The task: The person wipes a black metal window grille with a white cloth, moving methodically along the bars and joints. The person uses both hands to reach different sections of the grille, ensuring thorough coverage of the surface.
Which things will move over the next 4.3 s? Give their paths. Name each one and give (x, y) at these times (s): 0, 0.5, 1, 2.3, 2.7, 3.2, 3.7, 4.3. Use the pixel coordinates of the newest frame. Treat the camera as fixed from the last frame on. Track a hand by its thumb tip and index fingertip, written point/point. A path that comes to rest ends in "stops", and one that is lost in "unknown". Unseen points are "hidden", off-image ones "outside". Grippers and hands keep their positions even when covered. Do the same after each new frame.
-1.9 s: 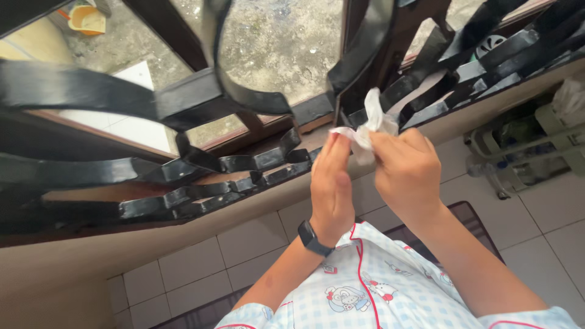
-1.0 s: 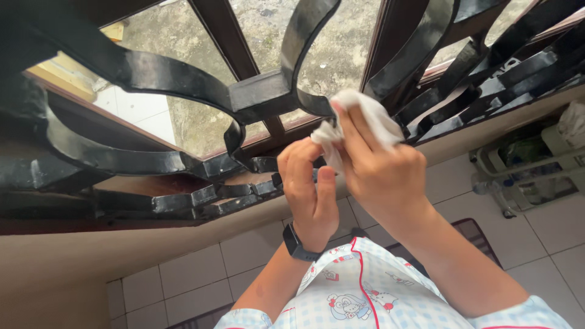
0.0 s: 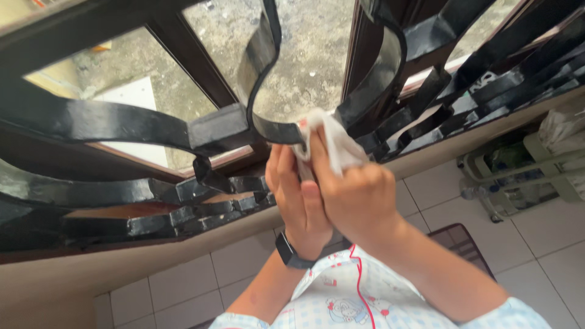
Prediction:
white cloth: (329, 140) (376, 135) (387, 69) (370, 109) (357, 68) (348, 60) (339, 58) (320, 16)
left hand: (307, 184)/(288, 140) (356, 203)/(336, 153) (387, 160)/(371, 104) (307, 170)/(311, 157) (296, 142)/(269, 111) (247, 162)/(270, 55) (216, 162)/(271, 47) (202, 132)/(259, 23)
right hand: (317, 169)/(315, 130) (374, 155)/(366, 134) (388, 133)/(418, 25) (382, 131)/(362, 100) (363, 97)/(379, 58) (296, 107)/(312, 90) (303, 94)/(285, 64) (289, 81)/(254, 24)

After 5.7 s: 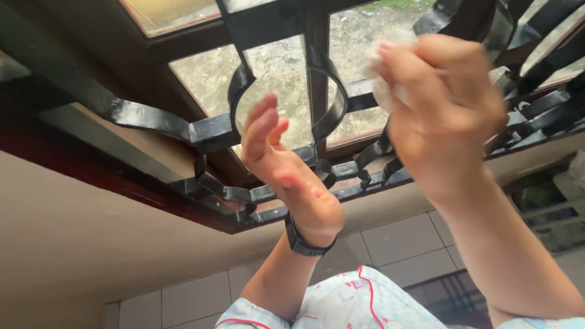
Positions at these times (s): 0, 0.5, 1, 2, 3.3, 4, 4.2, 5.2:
white cloth: (386, 59) (399, 43) (336, 112) (344, 90) (335, 120) (312, 140) (309, 146) (281, 141)
left hand: (285, 175)/(274, 121) (293, 192)/(274, 121) (278, 206)/(265, 151) (335, 106)/(320, 81) (360, 167)/(313, 101) (366, 165)/(292, 125) (367, 178)/(290, 135) (365, 201)/(273, 154)
right hand: (389, 80)/(380, 53) (341, 91)/(313, 84) (339, 146)/(323, 125) (368, 131)/(377, 115) (345, 162)/(348, 128) (323, 169)/(328, 156) (318, 178)/(322, 156) (291, 170)/(285, 142)

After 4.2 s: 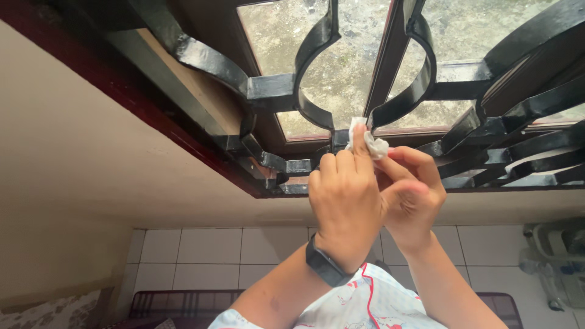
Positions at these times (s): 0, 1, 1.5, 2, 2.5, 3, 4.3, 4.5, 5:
white cloth: (368, 140) (342, 129) (348, 118) (316, 86) (307, 98) (332, 35) outside outside outside
left hand: (421, 186)/(352, 124) (415, 208)/(331, 140) (372, 169)/(329, 131) (346, 161)/(304, 127) (322, 150)/(297, 155) (271, 149)/(278, 129) (260, 43)/outside (248, 41)/outside (238, 53)/outside
right hand: (369, 174)/(378, 153) (343, 159)/(344, 131) (339, 153)/(343, 119) (302, 126)/(314, 85) (293, 131)/(299, 98) (323, 64)/(341, 20) (363, 7)/outside (372, 34)/outside (374, 13)/outside

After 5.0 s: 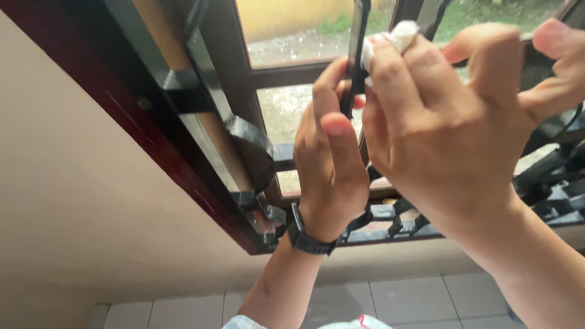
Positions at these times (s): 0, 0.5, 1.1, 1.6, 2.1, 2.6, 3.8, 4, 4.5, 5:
white cloth: (388, 44) (403, 118) (299, 132) (286, 151) (263, 184) (294, 212) (345, 149) (348, 153) (370, 171) (507, 156)
left hand: (336, 121)/(348, 63) (251, 180)/(290, 85) (214, 218)/(247, 156) (194, 219)/(227, 157) (200, 226)/(226, 176) (286, 221)/(280, 194) (350, 163)/(346, 152) (354, 176)/(352, 162) (372, 206)/(379, 177) (444, 200)/(460, 166)
right hand: (404, 97)/(389, 52) (394, 139)/(385, 114) (303, 151)/(297, 134) (291, 164)/(275, 159) (258, 206)/(249, 187) (295, 233)/(297, 213) (354, 176)/(351, 166) (357, 191)/(356, 163) (374, 205)/(375, 190) (492, 161)/(519, 153)

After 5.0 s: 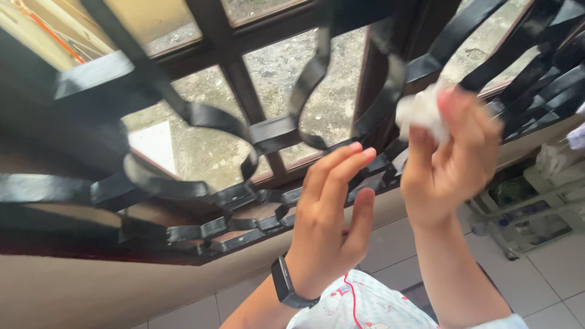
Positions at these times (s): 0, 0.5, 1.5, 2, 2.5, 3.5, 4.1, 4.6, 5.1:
white cloth: (422, 112) (430, 61) (414, 115) (392, 156) (354, 174) (365, 159) (365, 189) (366, 185) (406, 158)
left hand: (366, 194)/(367, 153) (383, 147)/(382, 124) (383, 122)/(395, 84) (341, 130)/(364, 99) (340, 173)/(349, 134) (356, 188)/(356, 165) (354, 204)/(351, 177) (363, 207)/(350, 177) (362, 208)/(349, 174)
right hand: (408, 122)/(433, 106) (431, 71)/(453, 56) (425, 119)/(418, 106) (406, 156)/(403, 139) (365, 175)/(354, 168) (371, 169)/(363, 152) (366, 192)/(365, 183) (368, 187)/(367, 183) (408, 167)/(411, 148)

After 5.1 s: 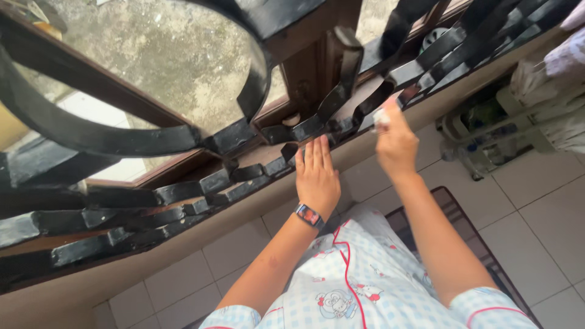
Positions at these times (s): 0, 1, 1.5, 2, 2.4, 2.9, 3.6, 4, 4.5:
white cloth: (381, 117) (386, 116) (393, 147) (408, 107) (399, 136) (392, 92) (397, 100) (394, 110) (399, 82)
left hand: (337, 174)/(321, 139) (384, 154)/(373, 125) (392, 161)/(384, 146) (397, 134)/(391, 117) (387, 137)/(378, 102) (381, 141)/(379, 108) (371, 126)/(376, 117) (361, 124)/(365, 96) (352, 127)/(372, 104)
right hand: (383, 126)/(387, 105) (393, 123)/(390, 106) (399, 147)/(392, 134) (402, 120)/(400, 97) (403, 143)/(396, 133) (404, 135)/(393, 101) (408, 122)/(403, 116) (404, 117)/(397, 105) (402, 95)/(399, 89)

